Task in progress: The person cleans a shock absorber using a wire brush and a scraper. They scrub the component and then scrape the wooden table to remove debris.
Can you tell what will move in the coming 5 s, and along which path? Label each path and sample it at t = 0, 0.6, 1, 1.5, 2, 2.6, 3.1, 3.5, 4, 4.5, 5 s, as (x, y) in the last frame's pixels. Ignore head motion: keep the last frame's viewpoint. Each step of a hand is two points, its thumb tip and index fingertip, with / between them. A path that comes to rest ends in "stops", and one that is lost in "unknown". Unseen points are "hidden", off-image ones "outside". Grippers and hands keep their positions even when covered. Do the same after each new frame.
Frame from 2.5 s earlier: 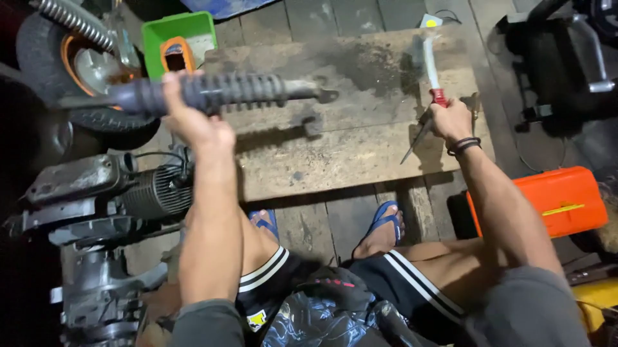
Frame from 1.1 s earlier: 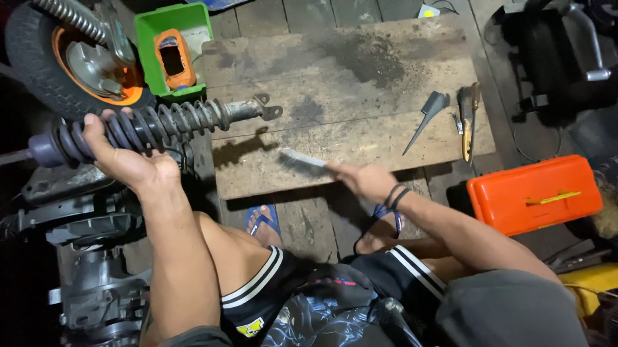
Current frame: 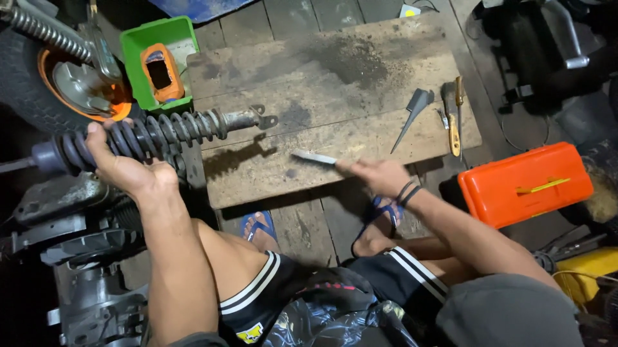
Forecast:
coil-spring shock absorber: (147, 136) (144, 142) (126, 145) (114, 154) (132, 146) (133, 143) (147, 133) (156, 124) (157, 118) (169, 116) (177, 111)
red-handled wire brush: (331, 162) (348, 145) (278, 166) (345, 96) (294, 123) (232, 88) (371, 62) (289, 61) (305, 61) (358, 64) (381, 74)
left hand: (96, 127)/(104, 130) (95, 131)/(103, 134) (71, 142)/(73, 142) (56, 152)/(60, 152) (77, 141)/(79, 141) (81, 138)/(82, 140) (107, 123)/(105, 126) (132, 105)/(136, 109) (133, 96)/(137, 107) (148, 92)/(141, 105) (158, 89)/(153, 106)
right hand: (360, 180)/(337, 164) (369, 164)/(358, 151) (303, 184)/(287, 169) (362, 114)/(350, 98) (309, 140)/(294, 120) (248, 114)/(232, 84) (370, 81)/(373, 61) (294, 81)/(290, 62) (308, 90)/(304, 69) (357, 95)/(357, 72) (388, 102)/(384, 80)

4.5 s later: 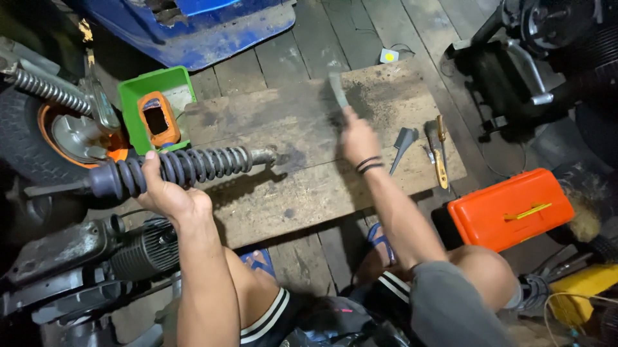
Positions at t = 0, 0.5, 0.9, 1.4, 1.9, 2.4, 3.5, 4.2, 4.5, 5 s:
coil-spring shock absorber: (169, 170) (177, 165) (181, 163) (189, 161) (216, 153) (229, 148) (209, 154) (187, 161) (210, 162) (212, 182)
red-handled wire brush: (344, 104) (366, 112) (336, 139) (364, 166) (370, 132) (391, 134) (373, 107) (363, 94) (376, 99) (400, 89)
left hand: (150, 150)/(142, 161) (159, 146)/(153, 160) (165, 143)/(157, 156) (166, 139)/(161, 148) (192, 138)/(174, 137) (214, 131)/(197, 138) (196, 137)/(181, 143) (183, 141)/(169, 148) (202, 139)/(189, 149) (207, 155)/(195, 169)
right hand: (345, 132)/(344, 111) (374, 137)/(369, 117) (350, 163)/(337, 145) (381, 176)/(374, 172) (385, 146)/(375, 135) (408, 149)/(398, 136) (379, 135)/(371, 112) (365, 114)/(364, 97) (388, 118)/(395, 98) (399, 114)/(399, 113)

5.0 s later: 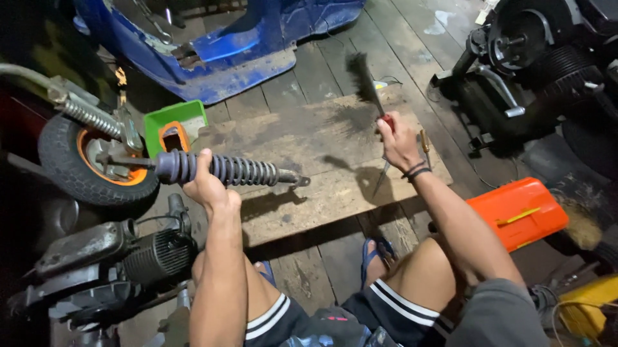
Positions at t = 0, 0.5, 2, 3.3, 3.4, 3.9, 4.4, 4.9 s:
coil-spring shock absorber: (212, 170) (238, 172) (270, 191) stops
red-handled wire brush: (375, 101) (352, 97) (320, 135) (310, 162) (310, 162) (306, 162) (291, 155) (303, 160)
left hand: (210, 152)/(200, 164) (228, 149)/(214, 166) (250, 181)/(247, 211) (285, 165)/(284, 165) (285, 166)/(282, 167) (280, 165)/(282, 164) (261, 159)/(263, 160) (279, 164)/(275, 165)
right hand: (375, 122)/(376, 122) (355, 127)/(352, 126) (340, 149)/(345, 144) (325, 167)/(333, 162) (324, 168)/(332, 164) (317, 168)/(328, 165) (352, 133)/(351, 118) (320, 170)/(320, 151)

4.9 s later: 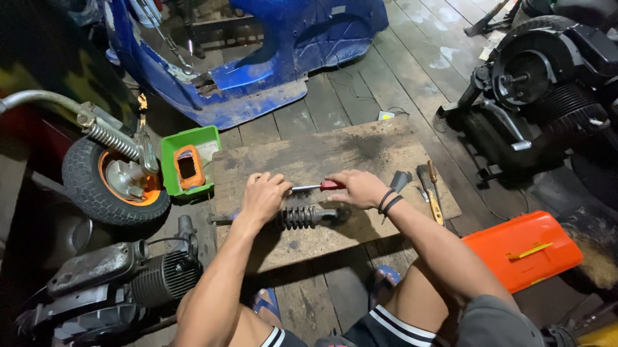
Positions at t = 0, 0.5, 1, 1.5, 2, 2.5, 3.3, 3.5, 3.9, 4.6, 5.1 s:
red-handled wire brush: (312, 187) (316, 184) (319, 182) (318, 185) (321, 186) (327, 183) (329, 179) (330, 180) (328, 188) (378, 141) (430, 146)
left hand: (289, 190)/(285, 191) (284, 192)/(282, 186) (286, 196)/(286, 185) (290, 197)/(285, 186) (294, 195)/(290, 191) (298, 192)/(296, 184) (293, 188)/(292, 180) (294, 188)/(292, 184) (292, 192)/(290, 189) (290, 165)/(282, 166) (305, 168)/(300, 168)
right hand: (329, 197)/(329, 179) (333, 187)/(339, 181) (338, 186)/(344, 179) (338, 187)/(342, 179) (339, 188)/(344, 182) (346, 188)/(351, 180) (347, 184)/(355, 178) (345, 187)/(355, 181) (344, 192)/(357, 186) (380, 156)/(387, 155) (423, 161)/(434, 151)

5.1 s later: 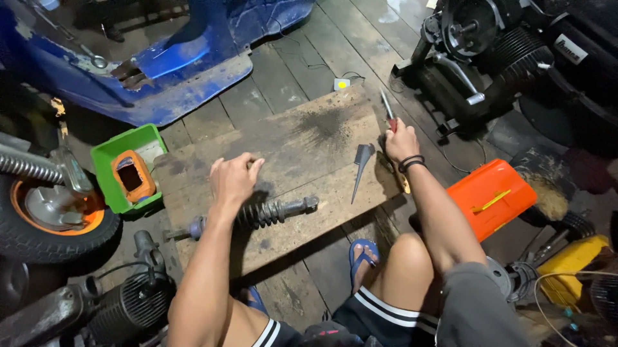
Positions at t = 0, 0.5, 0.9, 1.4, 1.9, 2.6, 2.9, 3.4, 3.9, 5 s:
red-handled wire brush: (390, 114) (357, 116) (357, 109) (342, 109) (333, 108) (312, 118) (303, 115) (257, 169) (292, 135) (297, 128)
left hand: (262, 163)/(257, 163) (259, 167)/(256, 157) (260, 165)/(257, 154) (262, 165)/(259, 155) (263, 166)/(256, 166) (248, 170)/(245, 168) (250, 171)/(244, 174) (243, 165)/(238, 160) (241, 164)/(235, 158) (247, 169)/(241, 174)
right hand: (386, 131)/(396, 119) (362, 132)/(363, 122) (361, 129)/(362, 116) (347, 129)/(348, 114) (341, 124)/(341, 111) (330, 125)/(322, 114) (318, 126)/(312, 114) (268, 178)/(266, 174) (295, 149)/(300, 143) (300, 145)/(306, 142)

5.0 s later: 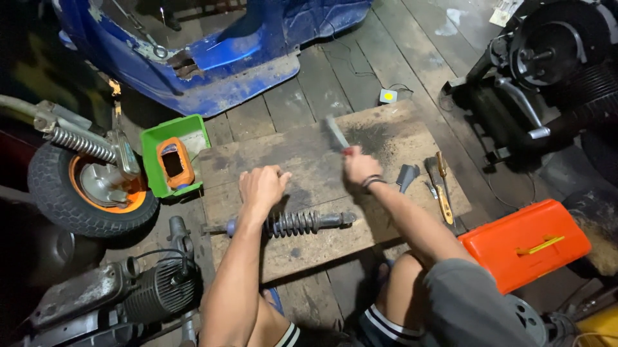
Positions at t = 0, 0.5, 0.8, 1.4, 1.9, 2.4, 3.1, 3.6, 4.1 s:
red-handled wire brush: (342, 142) (335, 159) (367, 143) (328, 155) (353, 141) (371, 143) (359, 157) (392, 149) (400, 157)
left hand: (289, 179)/(282, 182) (290, 176)/(284, 178) (286, 176)/(281, 178) (289, 175)/(285, 170) (292, 176)/(284, 178) (290, 174)/(285, 170) (295, 174)/(291, 170) (294, 175)/(288, 170) (301, 178)/(294, 180)
right hand: (343, 160)/(348, 157) (344, 176)/(346, 171) (371, 159)/(375, 154) (332, 173)/(338, 169) (353, 159)/(357, 156) (374, 162)/(378, 158) (364, 176)/(368, 168) (397, 164)/(399, 161) (410, 170)/(411, 164)

